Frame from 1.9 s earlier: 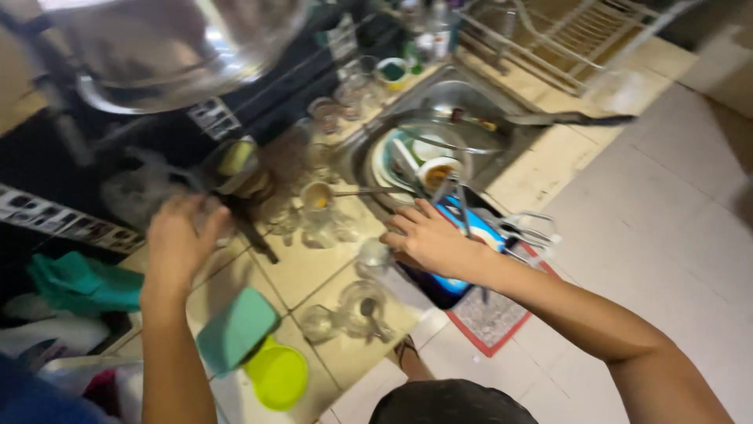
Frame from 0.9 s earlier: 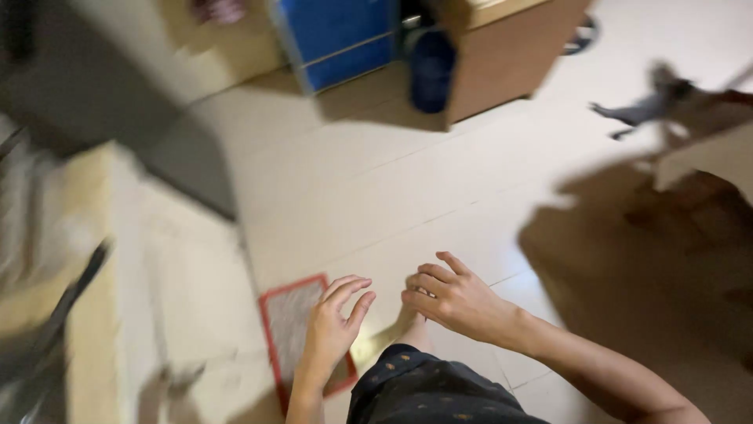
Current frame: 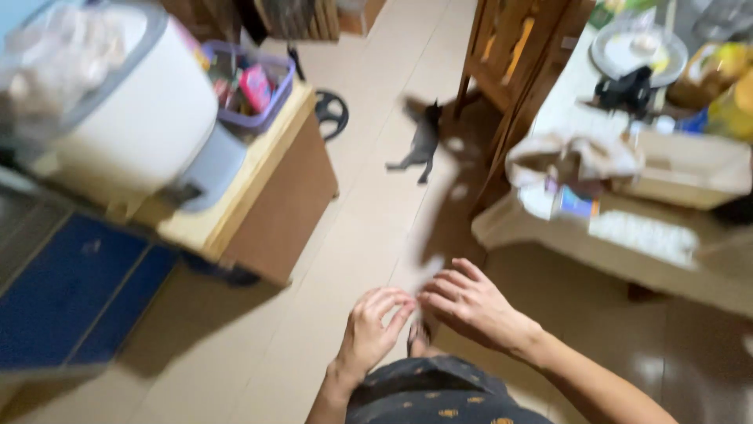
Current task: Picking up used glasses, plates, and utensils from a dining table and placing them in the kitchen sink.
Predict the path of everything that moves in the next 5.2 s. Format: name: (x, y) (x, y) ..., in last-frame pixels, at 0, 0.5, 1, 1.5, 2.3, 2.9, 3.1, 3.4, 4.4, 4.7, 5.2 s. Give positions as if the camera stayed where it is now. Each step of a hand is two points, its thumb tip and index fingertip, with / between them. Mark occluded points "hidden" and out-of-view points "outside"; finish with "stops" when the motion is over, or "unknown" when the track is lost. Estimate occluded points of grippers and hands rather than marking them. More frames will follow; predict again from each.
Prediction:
white plate with patterned rim: (638, 53) (638, 53) (638, 53) (638, 53) (638, 53) (638, 53) (638, 53) (638, 53) (586, 92) (584, 72) (623, 14)
small white sauce dish: (645, 45) (645, 45) (645, 45) (645, 45) (645, 45) (645, 45) (645, 45) (645, 45) (594, 66) (594, 41) outside
crumpled white tissue: hidden hidden hidden (595, 88) (595, 88) (595, 88) (595, 88) (595, 88) (594, 119) (595, 99) (631, 38)
black cloth: (624, 91) (624, 91) (624, 91) (624, 91) (559, 126) (548, 105) (548, 85) (551, 63) outside stops
left hand: (411, 308)/(410, 303) (391, 167)/(391, 164) (408, 105)/(410, 104) (470, 40)/(473, 38) outside outside outside outside outside outside outside
right hand: (433, 313)/(422, 293) (411, 174)/(405, 156) (463, 90)/(464, 69) (567, 59)/(573, 48) (561, 157)/(572, 142) (554, 128)/(552, 137) (554, 121)/(552, 132) (540, 119)/(548, 141) (570, 152)/(575, 157) (570, 140)/(576, 148) (581, 118)/(592, 122)

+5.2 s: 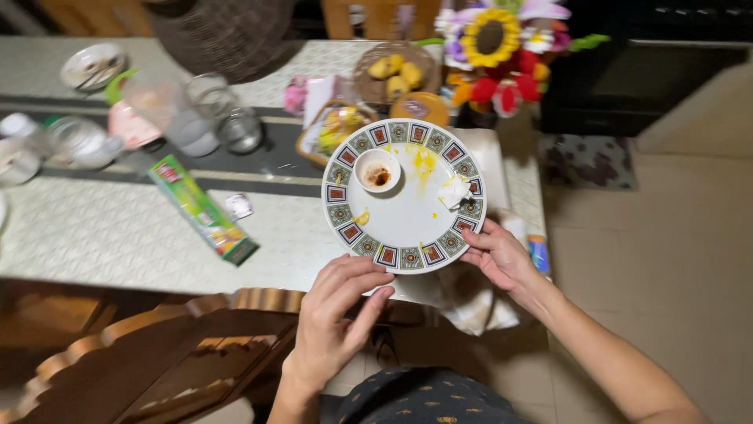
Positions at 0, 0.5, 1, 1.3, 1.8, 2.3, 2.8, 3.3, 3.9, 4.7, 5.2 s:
white plate with patterned rim: (404, 196) (599, 199) outside outside outside outside outside outside outside outside outside
small white sauce dish: (376, 172) (584, 165) outside outside outside outside outside outside outside outside outside
crumpled white tissue: (454, 192) (657, 217) outside outside outside outside outside outside outside outside outside
left hand: (391, 294)/(388, 281) (598, 259)/(606, 244) (743, 291)/outside outside outside outside outside outside outside outside outside
right hand: (468, 235)/(460, 224) (613, 268)/(611, 255) (729, 323)/(732, 313) outside outside outside outside outside outside outside outside

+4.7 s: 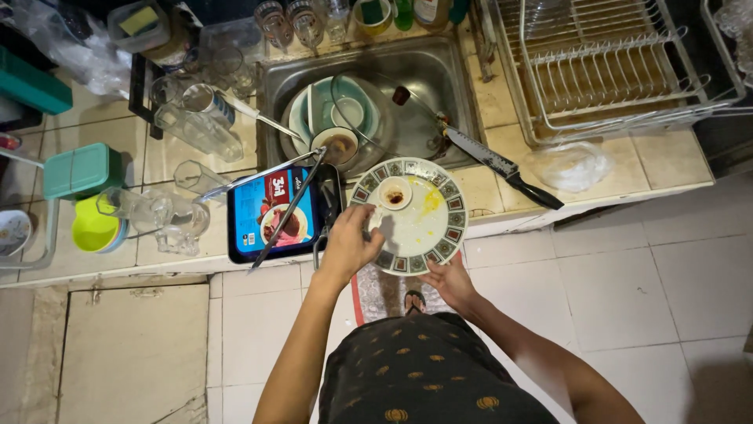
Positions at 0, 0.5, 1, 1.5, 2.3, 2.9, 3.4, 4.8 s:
white plate with patterned rim: (408, 217) (407, 200) (396, 164) (396, 164) (396, 164) (396, 164) (429, 174) outside
small white sauce dish: (395, 194) (394, 183) (393, 178) (396, 171) (362, 127) (330, 116) stops
crumpled white tissue: (373, 220) (371, 209) (317, 188) (301, 171) (286, 164) (281, 169) (289, 166) (109, 16)
left hand: (377, 230)/(375, 210) (375, 219)/(371, 198) (321, 205)/(314, 184) (305, 189)/(296, 167) (290, 181)/(282, 159) (284, 184)/(276, 162) (290, 182)/(282, 163) (98, 22)/(104, 12)
right hand: (428, 259)/(438, 244) (436, 248)/(440, 240) (467, 214)/(494, 222) (407, 203)/(422, 167) (382, 161)/(391, 134) (460, 158)/(466, 144) (510, 221)/(507, 215) (477, 105)/(472, 96)

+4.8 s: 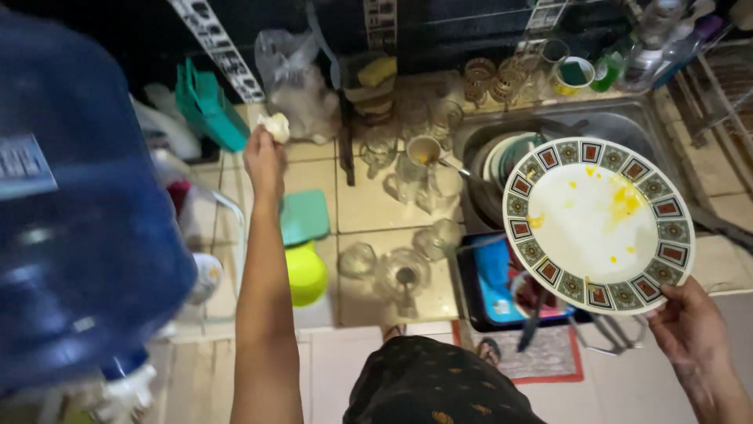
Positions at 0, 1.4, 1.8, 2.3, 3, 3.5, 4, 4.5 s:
white plate with patterned rim: (598, 225) (565, 151) (567, 153) (556, 175) (572, 232) (584, 254) (560, 251) (511, 249)
faceted drinking glass: (358, 260) (358, 260) (358, 260) (373, 187) (384, 109) (417, 106) stops
glass mug with spoon: (404, 276) (404, 276) (404, 276) (404, 276) (404, 276) (454, 207) (449, 199) (386, 152)
left hand: (266, 133)/(271, 121) (254, 10)/(260, 4) (295, 19)/(299, 10) (370, 205)/(390, 166) (392, 128)/(389, 99) (469, 227)/(478, 171) (456, 218)/(462, 165) (405, 166)/(384, 126)
right hand: (675, 292)/(660, 275) (641, 273)/(641, 251) (642, 270)/(641, 253) (623, 278)/(621, 257) (620, 327)/(615, 305) (631, 349)/(627, 328) (617, 333)/(611, 312) (570, 303)/(561, 280)

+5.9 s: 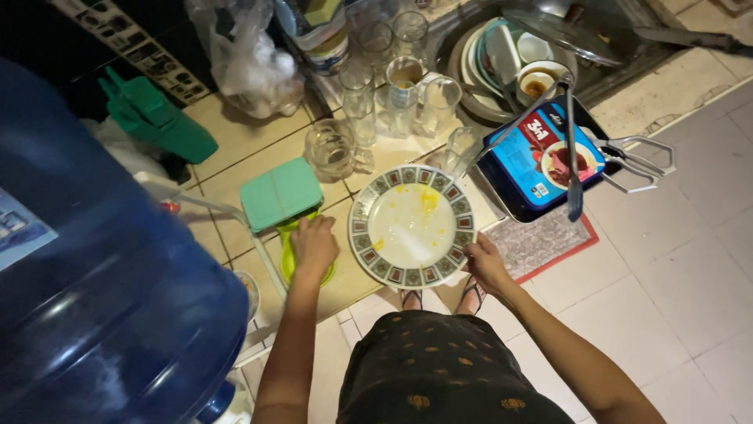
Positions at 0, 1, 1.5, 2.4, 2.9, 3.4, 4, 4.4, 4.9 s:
white plate with patterned rim: (413, 226) (334, 206) stops
long metal tongs: (567, 141) (567, 141) (567, 141) (574, 96) (553, 107) (561, 122) stops
black-handled kitchen knife: (697, 39) (697, 39) (697, 39) (697, 39) (697, 39) (672, 145) (610, 129) (592, 112) (592, 112)
metal scissor tongs: (632, 160) (632, 160) (632, 160) (632, 160) (632, 160) (632, 160) (632, 160) (632, 160) (550, 251)
lime green plastic dish: (300, 256) (259, 200) stops
teal lidded container: (281, 196) (425, 128) stops
left hand: (333, 236)/(335, 221) (535, 195)/(494, 138) (519, 194)/(487, 145) (548, 146)/(570, 108) (489, 200)/(488, 176) (452, 245)/(446, 226) (475, 251)/(475, 234) (447, 271)/(437, 268) (434, 280)/(422, 287)
right hand: (465, 250)/(462, 234) (537, 270)/(519, 253) (608, 187)/(590, 166) (584, 140)/(596, 146) (580, 137)/(597, 151) (664, 189)/(664, 175) (613, 156)/(620, 153) (587, 178)/(587, 168) (561, 251)/(552, 253)

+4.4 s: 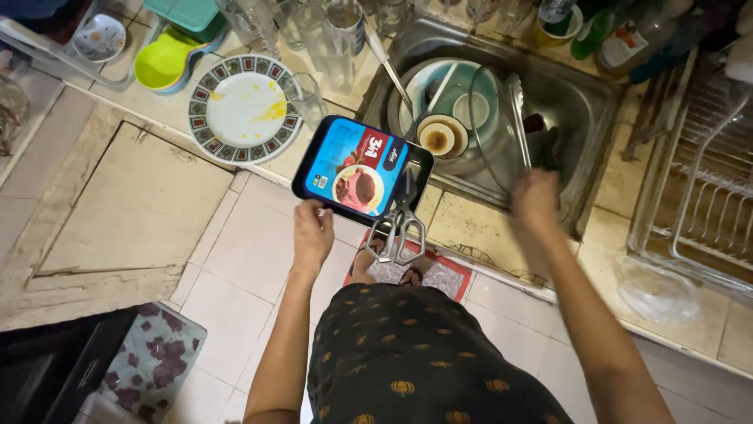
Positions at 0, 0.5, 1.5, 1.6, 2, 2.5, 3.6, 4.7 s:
tall clear drinking glass: (306, 99) (306, 99) (306, 99) (306, 99) (306, 99) (306, 99) outside (286, 13)
metal scissor tongs: (399, 224) (410, 234) (561, 155) (562, 155) (556, 147) (582, 137) stops
left hand: (328, 212)/(321, 205) (321, 216)/(312, 218) (356, 195)/(336, 195) (359, 194)/(339, 193) (351, 194)/(336, 188) (328, 139)/(294, 109) (326, 28)/outside outside
right hand: (516, 189)/(523, 180) (429, 240)/(425, 239) (540, 158)/(552, 152) (538, 162)/(551, 151) (538, 163)/(554, 140) (490, 137)/(485, 115) (357, 54)/(378, 22) (456, 53)/(459, 32)

